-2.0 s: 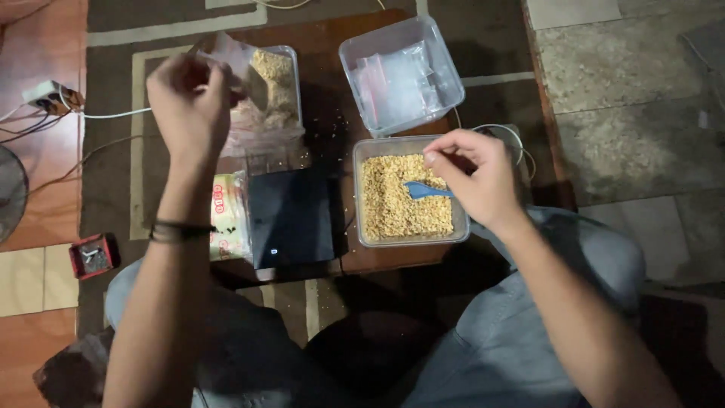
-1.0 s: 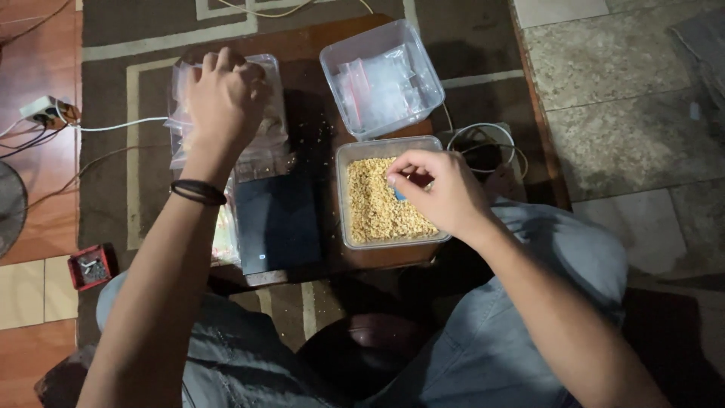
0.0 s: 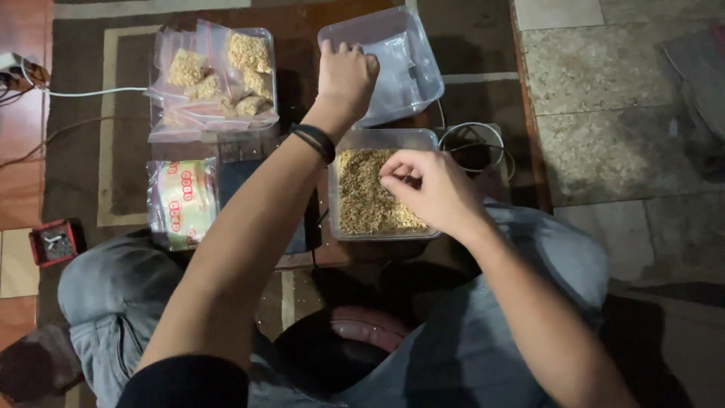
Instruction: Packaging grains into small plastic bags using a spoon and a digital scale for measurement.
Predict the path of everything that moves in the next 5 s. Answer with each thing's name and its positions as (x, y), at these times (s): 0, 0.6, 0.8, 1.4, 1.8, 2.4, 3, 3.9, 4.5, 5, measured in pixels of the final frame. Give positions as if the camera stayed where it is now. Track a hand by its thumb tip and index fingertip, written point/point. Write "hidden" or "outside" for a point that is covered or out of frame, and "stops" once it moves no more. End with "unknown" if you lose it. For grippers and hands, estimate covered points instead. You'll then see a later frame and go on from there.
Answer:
small clear zip bag: hidden (346, 178) (353, 173) (343, 177) (331, 176) (328, 215) (337, 182) (337, 167) (314, 194) (312, 182)
left hand: (359, 76)/(359, 74) (347, 189)/(336, 159) (329, 187)/(325, 180) (318, 194)/(309, 180) (304, 187)/(299, 188) (313, 205)/(320, 180) (321, 192)/(322, 187) (301, 189)/(297, 182) (328, 212)/(327, 179) (328, 200)/(324, 174)
right hand: (389, 185)/(387, 178) (361, 193)/(357, 198) (369, 174)/(366, 171) (357, 180)/(360, 173) (341, 184)/(343, 160) (331, 193)/(339, 187) (346, 181)/(346, 171) (370, 164)/(369, 159) (342, 200)/(340, 199) (391, 171)/(390, 164)

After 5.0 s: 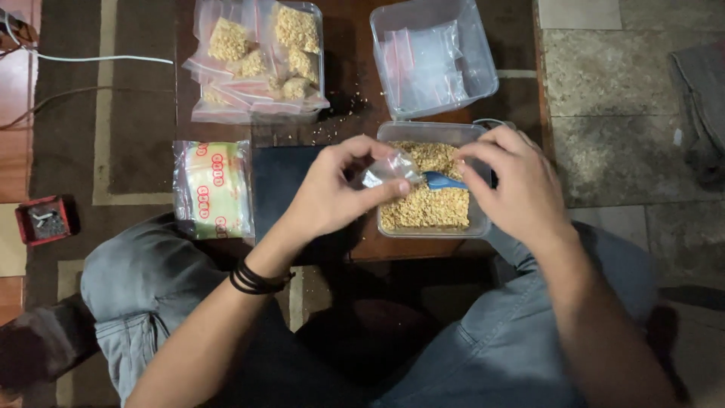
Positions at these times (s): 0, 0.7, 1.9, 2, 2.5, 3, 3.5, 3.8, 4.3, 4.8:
blue plastic spoon: (446, 181) (461, 154) (433, 185) (426, 191) (449, 183) (466, 176) (476, 164) (455, 163) (441, 193) (441, 198)
small clear zip bag: (387, 172) (377, 166) (379, 168) (383, 167) (397, 181) (415, 190) (420, 186) (403, 164) (395, 166) (407, 171)
left hand: (407, 194)/(399, 165) (395, 183)/(386, 157) (397, 183)/(385, 157) (397, 185)/(386, 155) (402, 204)/(396, 168) (426, 212)/(419, 173) (439, 203)/(428, 165) (425, 178)/(409, 139) (413, 178)/(399, 141) (423, 190)/(406, 152)
right hand: (463, 167)/(462, 159) (476, 166)/(485, 168) (457, 171)/(455, 177) (442, 180)/(437, 183) (459, 169)/(459, 177) (475, 167)/(473, 175) (494, 149)/(485, 148) (469, 165)/(465, 154) (469, 192)/(457, 183) (461, 190)/(450, 189)

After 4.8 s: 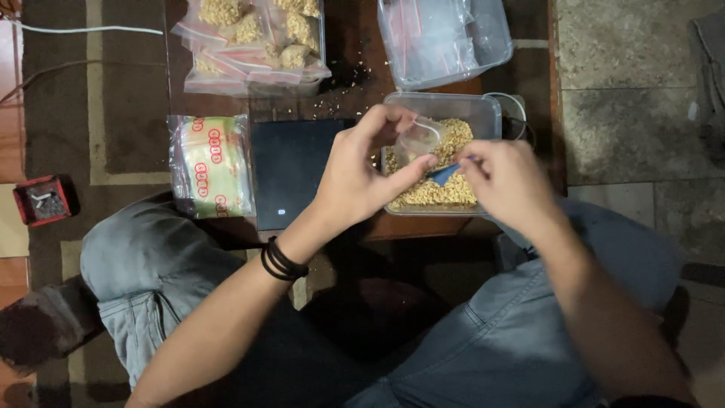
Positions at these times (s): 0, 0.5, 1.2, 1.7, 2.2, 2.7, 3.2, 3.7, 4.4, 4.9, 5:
blue plastic spoon: (449, 173) (466, 162) (475, 142) (467, 132) (449, 166) (447, 177) (474, 157) (479, 143) (451, 143) (475, 175) (475, 175)
small clear zip bag: (413, 143) (421, 153) (426, 169) (416, 148) (407, 135) (414, 141) (414, 156) (422, 167) (412, 143) stops
left hand: (430, 164)/(413, 122) (435, 167)/(418, 135) (439, 189)/(432, 151) (428, 165)/(417, 129) (423, 150)/(407, 118) (424, 154)/(410, 126) (431, 168)/(417, 137) (433, 188)/(427, 150) (424, 159)/(410, 128) stops
right hand: (469, 165)/(458, 165) (478, 155)/(470, 155) (505, 135)/(491, 131) (501, 134)/(487, 128) (473, 162)/(462, 158) (460, 174)/(450, 175) (495, 152)/(483, 149) (502, 137)/(489, 132) (474, 157)/(462, 152) (489, 178)/(485, 182) (473, 180)/(473, 191)

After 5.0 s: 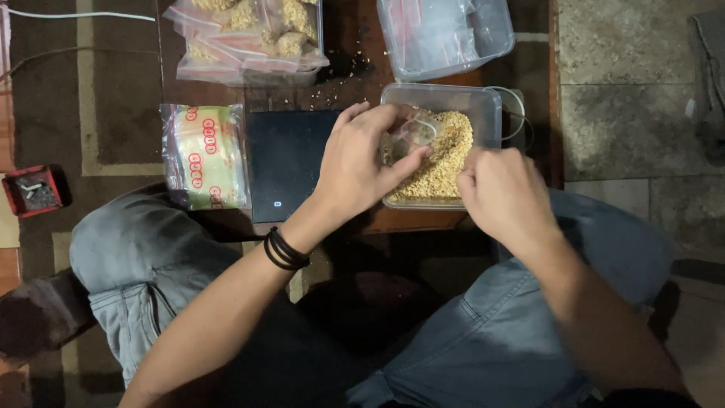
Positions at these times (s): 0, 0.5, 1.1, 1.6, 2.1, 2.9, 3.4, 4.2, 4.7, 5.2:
blue plastic spoon: (474, 168) (473, 168) (461, 160) (464, 160) (453, 164) (466, 137) (471, 132) hidden hidden hidden
small clear zip bag: (410, 136) (409, 138) (414, 139) (418, 135) (417, 135) (418, 157) (423, 141) (439, 132) (436, 135) (435, 145)
left hand: (423, 152)/(413, 117) (424, 154)/(415, 120) (424, 155)/(414, 123) (425, 154)/(415, 121) (427, 152)/(415, 121) (432, 177)/(429, 134) (434, 158)/(422, 127) (435, 170)/(421, 147) (432, 159)/(414, 156) (437, 171)/(417, 152)
right hand: (472, 174)/(472, 185) (482, 173)/(482, 176) (474, 159)/(462, 157) (488, 150)/(475, 154) (471, 152)/(461, 153) (500, 129)/(482, 122) (502, 134)/(495, 128) (434, 164)/(436, 131) (440, 151)/(441, 133) (445, 141)/(444, 133)

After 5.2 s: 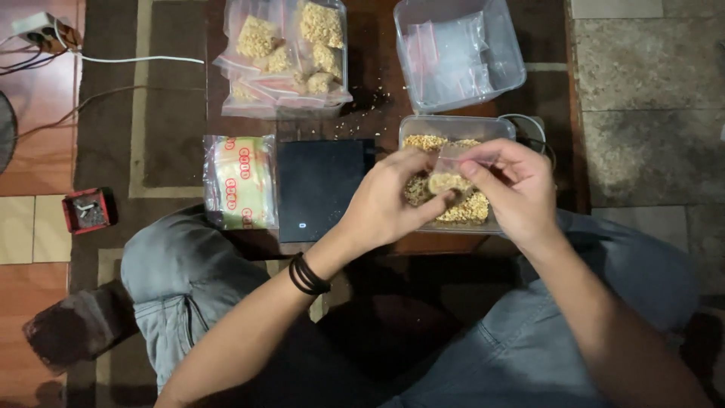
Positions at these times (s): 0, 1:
small clear zip bag: (452, 172) (287, 11)
left hand: (453, 197)/(434, 179) (299, 25)/(284, 10)
right hand: (462, 168)/(461, 160) (499, 150)/(493, 147)

